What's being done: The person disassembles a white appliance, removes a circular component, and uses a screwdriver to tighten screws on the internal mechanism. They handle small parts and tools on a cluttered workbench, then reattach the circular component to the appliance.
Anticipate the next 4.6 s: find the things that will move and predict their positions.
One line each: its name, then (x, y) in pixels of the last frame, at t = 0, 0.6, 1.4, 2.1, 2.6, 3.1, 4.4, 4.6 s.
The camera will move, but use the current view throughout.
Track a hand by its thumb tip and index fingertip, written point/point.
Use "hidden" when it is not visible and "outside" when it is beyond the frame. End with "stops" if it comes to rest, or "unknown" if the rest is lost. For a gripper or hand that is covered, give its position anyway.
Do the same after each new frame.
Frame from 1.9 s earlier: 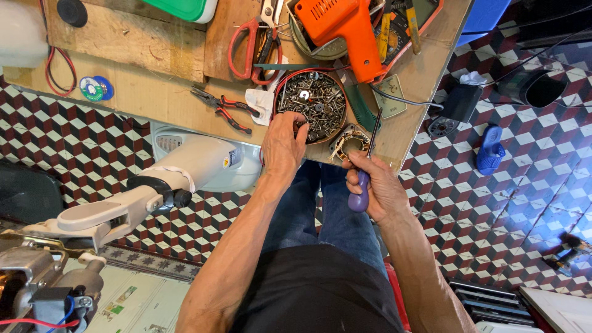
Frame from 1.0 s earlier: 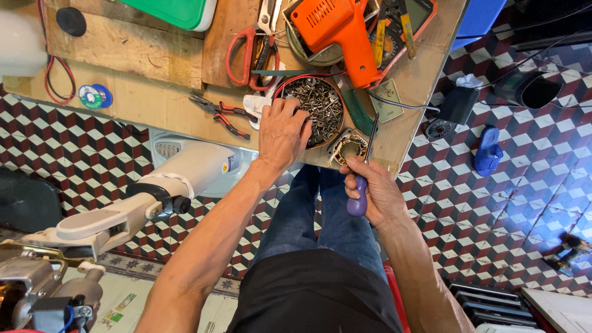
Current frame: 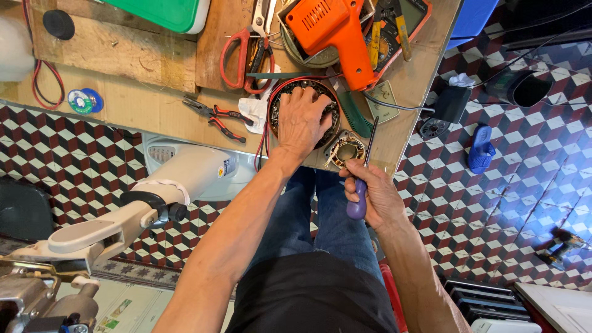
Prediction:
purple-handled screwdriver: (362, 181) (360, 179) (366, 177) (366, 178) (359, 174) (351, 170) (342, 157) (341, 160)
small metal screw: hidden hidden hidden hidden (299, 111) (301, 120) stops
left hand: (329, 115)/(328, 103) (306, 113)/(304, 98) (328, 109)/(325, 99) (306, 110)/(301, 103) (292, 114)/(290, 110) (284, 120)/(286, 119) (295, 130)/(292, 127) (296, 129)/(296, 122)
right hand: (354, 161)/(350, 166) (352, 159)/(348, 162) (358, 158)/(353, 163) (358, 159)/(353, 162) (351, 155)/(346, 159) (341, 153)/(337, 155) (334, 139)/(331, 138) (333, 141)/(331, 139)

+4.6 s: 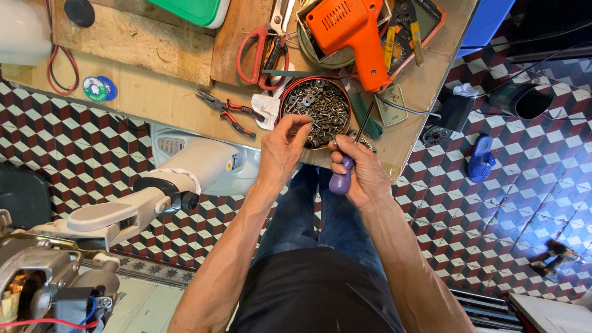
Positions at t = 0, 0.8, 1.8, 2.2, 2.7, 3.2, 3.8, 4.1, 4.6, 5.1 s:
purple-handled screwdriver: (350, 159) (423, 200) (549, 163) (500, 130) (500, 135) (564, 210) outside (546, 225) (497, 182) (489, 178)
dark plastic motor housing: (450, 117) (450, 117) (450, 117) (450, 117) (450, 117) (450, 117) (450, 117) (450, 117) (436, 113) (414, 124)
left hand: (308, 127)/(307, 120) (408, 186)/(411, 174) (489, 89)/(483, 89) (476, 45)/(472, 42) (472, 41)/(466, 40) (483, 149)/(476, 145) (547, 233)/(535, 229) (484, 171)/(483, 164) (446, 128)/(448, 122) (471, 104)/(471, 98)
right hand: (343, 140)/(341, 138) (420, 183)/(411, 179) (549, 153)/(547, 153) (500, 122)/(495, 122) (499, 127)/(494, 127) (563, 197)/(557, 197) outside (544, 215)/(540, 215) (494, 173)/(490, 173) (486, 171)/(482, 172)

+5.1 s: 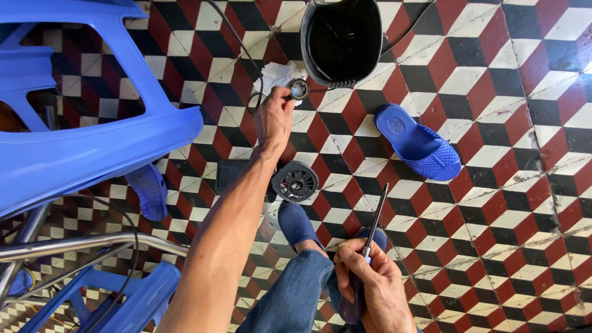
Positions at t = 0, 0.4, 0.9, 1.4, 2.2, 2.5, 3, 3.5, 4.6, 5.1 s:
purple-handled screwdriver: (364, 259) (354, 253) (345, 252) (385, 301) hidden hidden hidden outside outside outside
small black metal ring: (298, 89) (302, 88) (296, 95) (290, 144) hidden hidden hidden outside outside outside
left hand: (294, 102)/(288, 94) (296, 84)/(296, 77) (290, 86)/(289, 83) (283, 152)/(281, 153) unknown
right hand: (349, 248)/(343, 253) (335, 245)/(331, 251) (324, 248)/(323, 254) (367, 291)/(363, 293) unknown

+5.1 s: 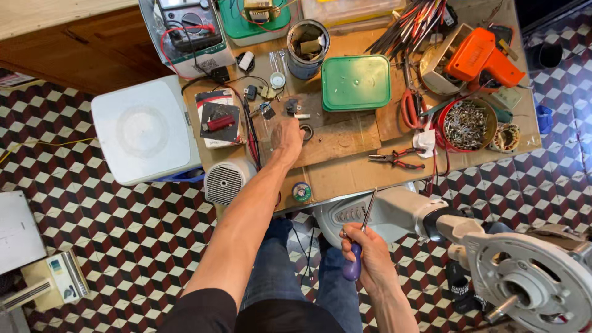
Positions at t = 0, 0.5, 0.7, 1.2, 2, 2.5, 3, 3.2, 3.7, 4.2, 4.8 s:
purple-handled screwdriver: (359, 240) (344, 179) (347, 159) (345, 148) (348, 153) (344, 167) (352, 222) (358, 276) outside outside outside
small metal screw: hidden hidden hidden hidden hidden (331, 156) (334, 204) (335, 230) outside outside outside
left hand: (303, 133)/(298, 129) (266, 149)/(271, 150) (283, 165)/(290, 164) (301, 159)/(305, 151) (304, 147)/(303, 144) (323, 151)/(329, 157) (328, 199)/(335, 198) (330, 218)/(337, 212) (334, 325)/(340, 315) outside outside
right hand: (349, 229)/(346, 230) (334, 168)/(333, 170) (337, 151)/(337, 150) (337, 141)/(338, 141) (341, 143)/(342, 146) (340, 157)/(337, 157) (347, 206)/(345, 205) (360, 270)/(349, 251) outside outside outside

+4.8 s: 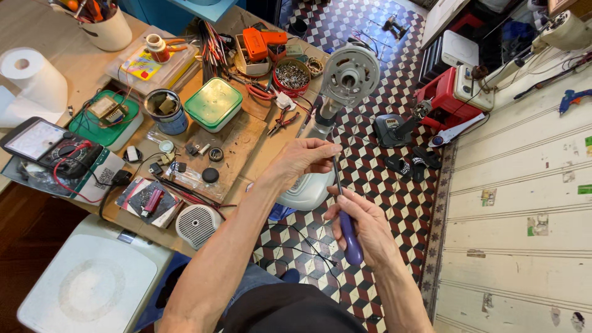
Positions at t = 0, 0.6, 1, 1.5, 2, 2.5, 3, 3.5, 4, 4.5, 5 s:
purple-handled screwdriver: (344, 213) (336, 140) (336, 135) (335, 131) (338, 129) (337, 127) stops
small metal screw: (334, 153) (349, 97) (346, 95) (343, 91) hidden hidden hidden hidden hidden hidden hidden
left hand: (334, 148)/(335, 151) (344, 103)/(348, 98) (342, 103)/(346, 98) (341, 98)/(347, 97) (344, 95)/(350, 104) (349, 98)/(354, 107) (349, 102)/(351, 108) (347, 100)/(350, 108) (331, 77)/(321, 63) (329, 80)/(326, 70) (330, 78)/(331, 76)
right hand: (345, 199)/(330, 191) (335, 123)/(334, 124) (335, 116)/(334, 117) (337, 113)/(335, 118) (345, 109)/(332, 115) (333, 129)/(334, 133) (329, 133)/(335, 137) (328, 132)/(332, 133) (331, 120)/(335, 125) (333, 108)/(334, 115) (341, 104)/(333, 113)

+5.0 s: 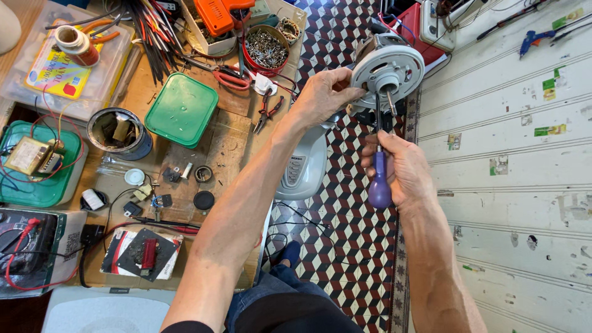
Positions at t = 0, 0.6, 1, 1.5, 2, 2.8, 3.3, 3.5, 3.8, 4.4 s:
purple-handled screwdriver: (379, 154) (374, 157) (369, 152) (377, 154) (380, 157) (317, 249) (321, 252) (321, 252) (326, 252) (337, 244)
left hand: (363, 94)/(360, 88) (362, 95)/(357, 90) (362, 94)/(355, 90) (358, 96)/(352, 84) (213, 175)/(212, 169) (219, 167)/(221, 166) (218, 173)/(212, 167) (228, 170)/(219, 164) (227, 163)/(224, 161) (301, 194)/(305, 189)
right hand: (384, 131)/(372, 139) (377, 129)/(372, 136) (376, 122)/(366, 126) (387, 118)/(372, 123) (385, 119)/(376, 127) (309, 241)/(299, 238) (313, 248)/(304, 243) (314, 248)/(305, 242) (317, 248)/(309, 242) (336, 246)/(330, 235)

